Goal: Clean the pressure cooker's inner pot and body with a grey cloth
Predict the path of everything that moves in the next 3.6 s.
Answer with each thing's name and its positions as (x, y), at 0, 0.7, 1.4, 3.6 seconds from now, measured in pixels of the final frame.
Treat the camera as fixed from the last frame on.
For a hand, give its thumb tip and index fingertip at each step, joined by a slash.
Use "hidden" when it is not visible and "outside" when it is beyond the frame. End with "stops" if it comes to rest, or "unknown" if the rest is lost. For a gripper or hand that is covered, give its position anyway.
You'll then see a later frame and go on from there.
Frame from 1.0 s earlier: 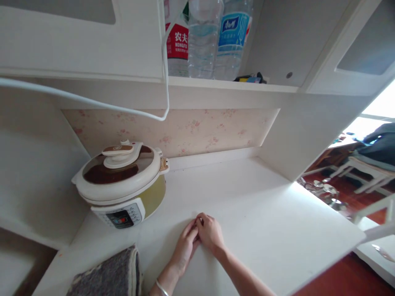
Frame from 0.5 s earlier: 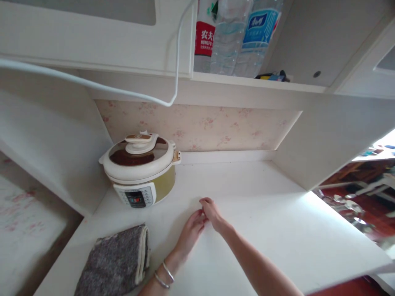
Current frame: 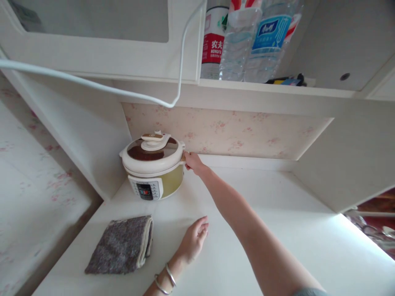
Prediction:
gold and white pressure cooker body: (157, 179) (205, 189) (215, 186) (215, 186)
white and brown cooker lid: (152, 152) (208, 160) (213, 160) (272, 177)
left hand: (207, 228)/(208, 218) (198, 219)/(193, 210) (205, 223)/(195, 207) (215, 219)/(206, 201)
right hand: (182, 150)/(182, 156) (237, 159)/(236, 167) (204, 147)/(207, 141) (270, 182)/(262, 180)

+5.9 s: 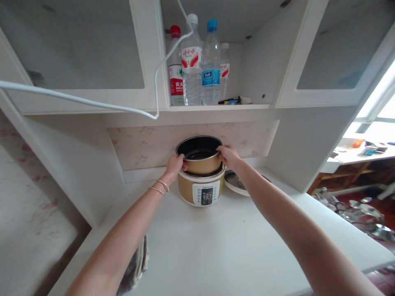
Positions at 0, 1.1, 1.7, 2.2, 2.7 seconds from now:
gold inner pot with black lining: (200, 155) (142, 193) (143, 204) (146, 200) (147, 201)
grey cloth: (136, 265) (136, 265) (136, 265) (122, 260) (149, 256)
left hand: (184, 156)/(185, 159) (112, 205)/(110, 213) (118, 210)/(118, 217) (120, 208)/(121, 206) (121, 208)/(123, 205)

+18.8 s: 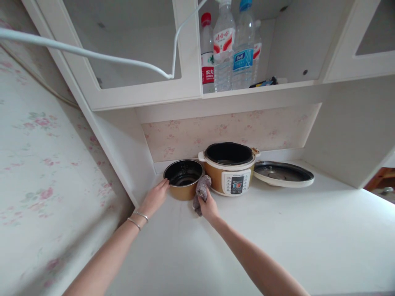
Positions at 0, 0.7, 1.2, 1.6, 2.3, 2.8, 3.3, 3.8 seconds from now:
grey cloth: (201, 192) (200, 190) (200, 189) (201, 192) (194, 199) (202, 208) (231, 175) (234, 146)
left hand: (166, 187)/(170, 180) (154, 200)/(169, 183) (143, 198)/(162, 183) (159, 211)/(178, 190) (162, 205)/(175, 184) (204, 201)/(202, 193) (230, 166)/(225, 161) (237, 145)/(238, 143)
right hand: (200, 196)/(205, 185) (200, 196)/(204, 184) (200, 196)/(203, 183) (199, 200)/(202, 186) (192, 208)/(194, 191) (206, 196)/(197, 195) (259, 180)/(242, 184) (276, 204)/(267, 207)

